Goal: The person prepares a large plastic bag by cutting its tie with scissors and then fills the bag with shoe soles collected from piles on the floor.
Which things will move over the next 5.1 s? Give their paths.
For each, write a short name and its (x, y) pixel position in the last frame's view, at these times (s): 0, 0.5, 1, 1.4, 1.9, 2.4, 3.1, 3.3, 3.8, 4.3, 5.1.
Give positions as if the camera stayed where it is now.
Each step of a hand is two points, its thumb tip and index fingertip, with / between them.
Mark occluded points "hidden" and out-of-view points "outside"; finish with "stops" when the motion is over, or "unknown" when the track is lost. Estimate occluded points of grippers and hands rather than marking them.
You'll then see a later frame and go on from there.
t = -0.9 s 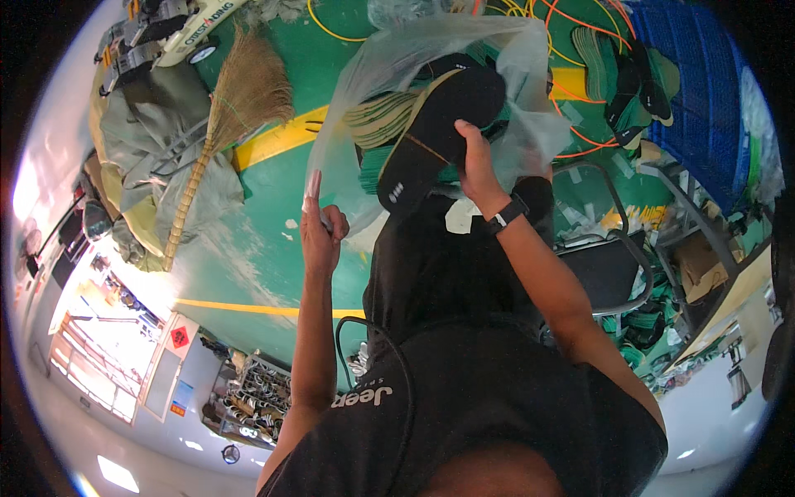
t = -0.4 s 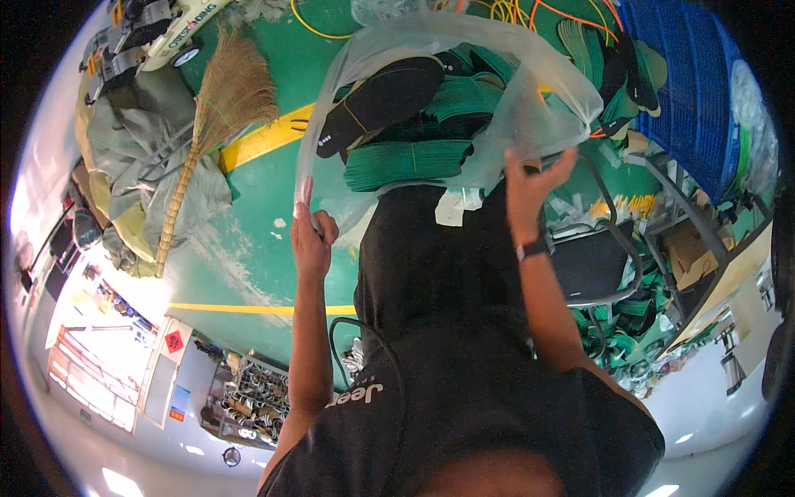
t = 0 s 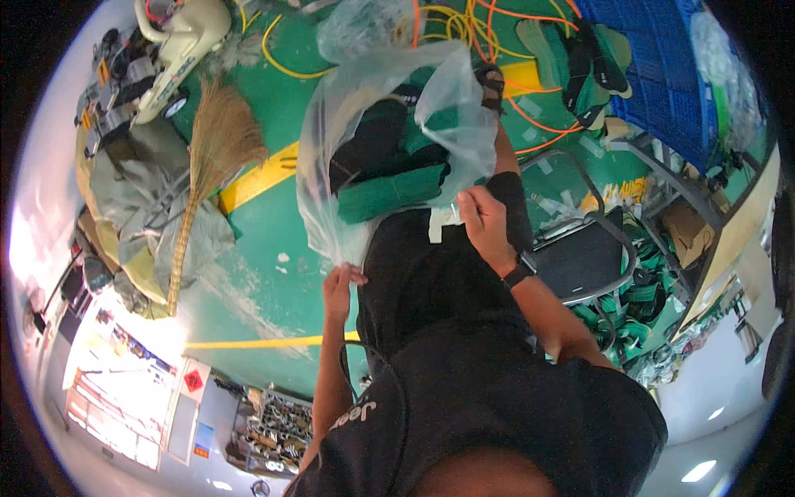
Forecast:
large clear plastic bag: (395, 149) (390, 157) (405, 151) (406, 114) (357, 120) (371, 118) (396, 115) (382, 128) (384, 141) (401, 136) (408, 131)
black and green bundle of soles: (554, 53) (554, 53) (554, 53) (554, 53) (554, 53) (529, 63) (631, 97) (491, 70) (412, 113) (415, 117) (411, 107)
left hand: (344, 264)/(355, 269) (338, 266)/(353, 278) (251, 234)/(264, 243) (305, 189)/(309, 201) (302, 194)/(308, 198) (344, 151)/(345, 164) (286, 206)/(303, 199) (296, 192)/(307, 170) (301, 218)/(315, 199) (308, 224)/(323, 210) (308, 219)/(324, 205)
right hand: (462, 194)/(471, 190) (457, 193)/(464, 193) (498, 178)/(503, 202) (561, 79)/(559, 84) (539, 61)/(566, 49) (532, 72)/(556, 55) (608, 91)/(633, 76) (435, 162)/(465, 64) (407, 150)/(413, 116) (455, 128)/(470, 92) (443, 129)/(439, 120)

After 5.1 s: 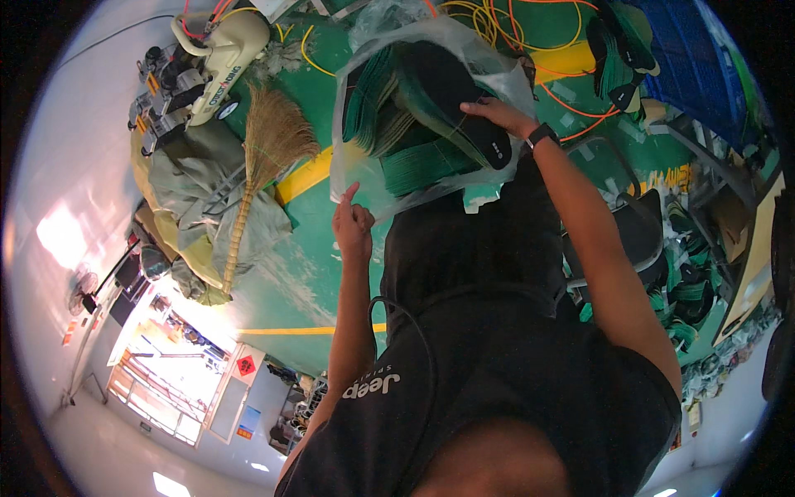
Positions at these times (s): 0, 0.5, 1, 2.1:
large clear plastic bag: (429, 118) (420, 117) (421, 133) (443, 99)
left hand: (344, 199)/(359, 188) (338, 212)/(352, 205) (366, 223)/(376, 228) (372, 175)/(374, 185)
right hand: (463, 114)/(463, 108) (489, 88)/(495, 65) (458, 160)/(459, 175) (619, 48)/(636, 55)

